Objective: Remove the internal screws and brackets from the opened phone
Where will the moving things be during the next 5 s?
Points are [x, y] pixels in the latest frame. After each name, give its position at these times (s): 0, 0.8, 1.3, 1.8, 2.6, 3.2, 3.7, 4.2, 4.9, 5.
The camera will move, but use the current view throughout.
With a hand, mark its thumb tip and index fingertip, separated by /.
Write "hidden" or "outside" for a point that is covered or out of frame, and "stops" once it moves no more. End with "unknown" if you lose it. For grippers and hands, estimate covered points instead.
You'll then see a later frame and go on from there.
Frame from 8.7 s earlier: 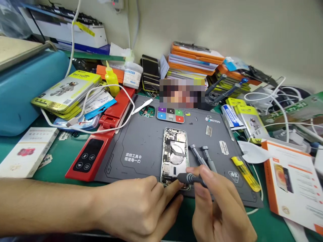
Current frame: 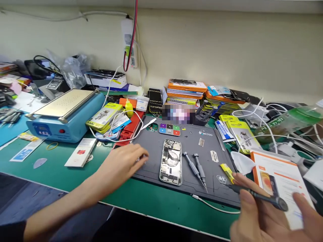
gray precision screwdriver: hidden [231, 185] [230, 184] [231, 185] [234, 190] [232, 195] [230, 194] [228, 194] [215, 184] [198, 177]
left hand: [145, 160]/[146, 160] [144, 146]/[145, 149] [166, 179]/[156, 184] [167, 175]/[158, 184] [167, 178]/[159, 179] [163, 167]/[150, 174] unknown

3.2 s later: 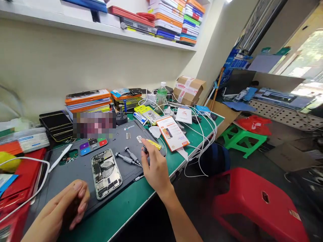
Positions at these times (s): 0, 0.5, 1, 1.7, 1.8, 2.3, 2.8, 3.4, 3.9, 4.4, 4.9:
gray precision screwdriver: [146, 151] [145, 152] [144, 152] [131, 154] [118, 159] [118, 163] [117, 164] [117, 163] [117, 165] [123, 161] [115, 160]
right hand: [143, 153]/[141, 139] [144, 156]/[142, 142] [143, 155]/[140, 141] [132, 155]/[142, 135] [120, 160]/[129, 138] [118, 163]/[125, 144] [116, 163]/[123, 144] [117, 162]/[122, 144] [119, 162]/[123, 145] [123, 157]/[127, 141] [119, 163]/[112, 148]

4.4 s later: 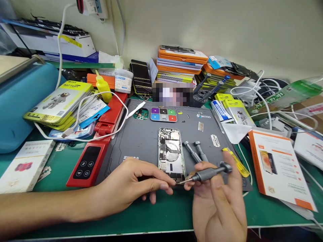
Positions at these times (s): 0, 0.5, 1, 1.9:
gray precision screwdriver: [208, 174] [217, 177] [209, 171] [206, 175]
left hand: [169, 184]/[175, 187] [169, 199]/[181, 181] [167, 193]/[180, 178] [166, 195]/[181, 180]
right hand: [216, 172]/[225, 150] [204, 174]/[255, 176] [199, 171]/[227, 153] [204, 174]/[221, 167]

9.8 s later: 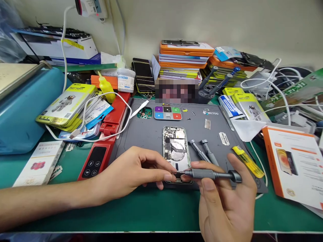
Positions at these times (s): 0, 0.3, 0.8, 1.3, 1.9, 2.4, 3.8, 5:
gray precision screwdriver: [209, 174] [209, 175] [208, 176] [206, 174] [206, 176] [213, 176] [207, 189] [208, 189]
left hand: [176, 175]/[177, 175] [177, 177]/[176, 178] [177, 181]/[175, 179] [176, 181]/[177, 181] [175, 183]/[176, 184] [176, 189]/[182, 184] [169, 164]/[157, 185] [171, 169]/[163, 185]
right hand: [208, 175]/[227, 155] [207, 175]/[225, 155] [207, 175]/[223, 154] [208, 173]/[222, 153] [206, 173]/[221, 152] [220, 176]/[229, 149] [209, 191]/[220, 182] [203, 185]/[217, 182]

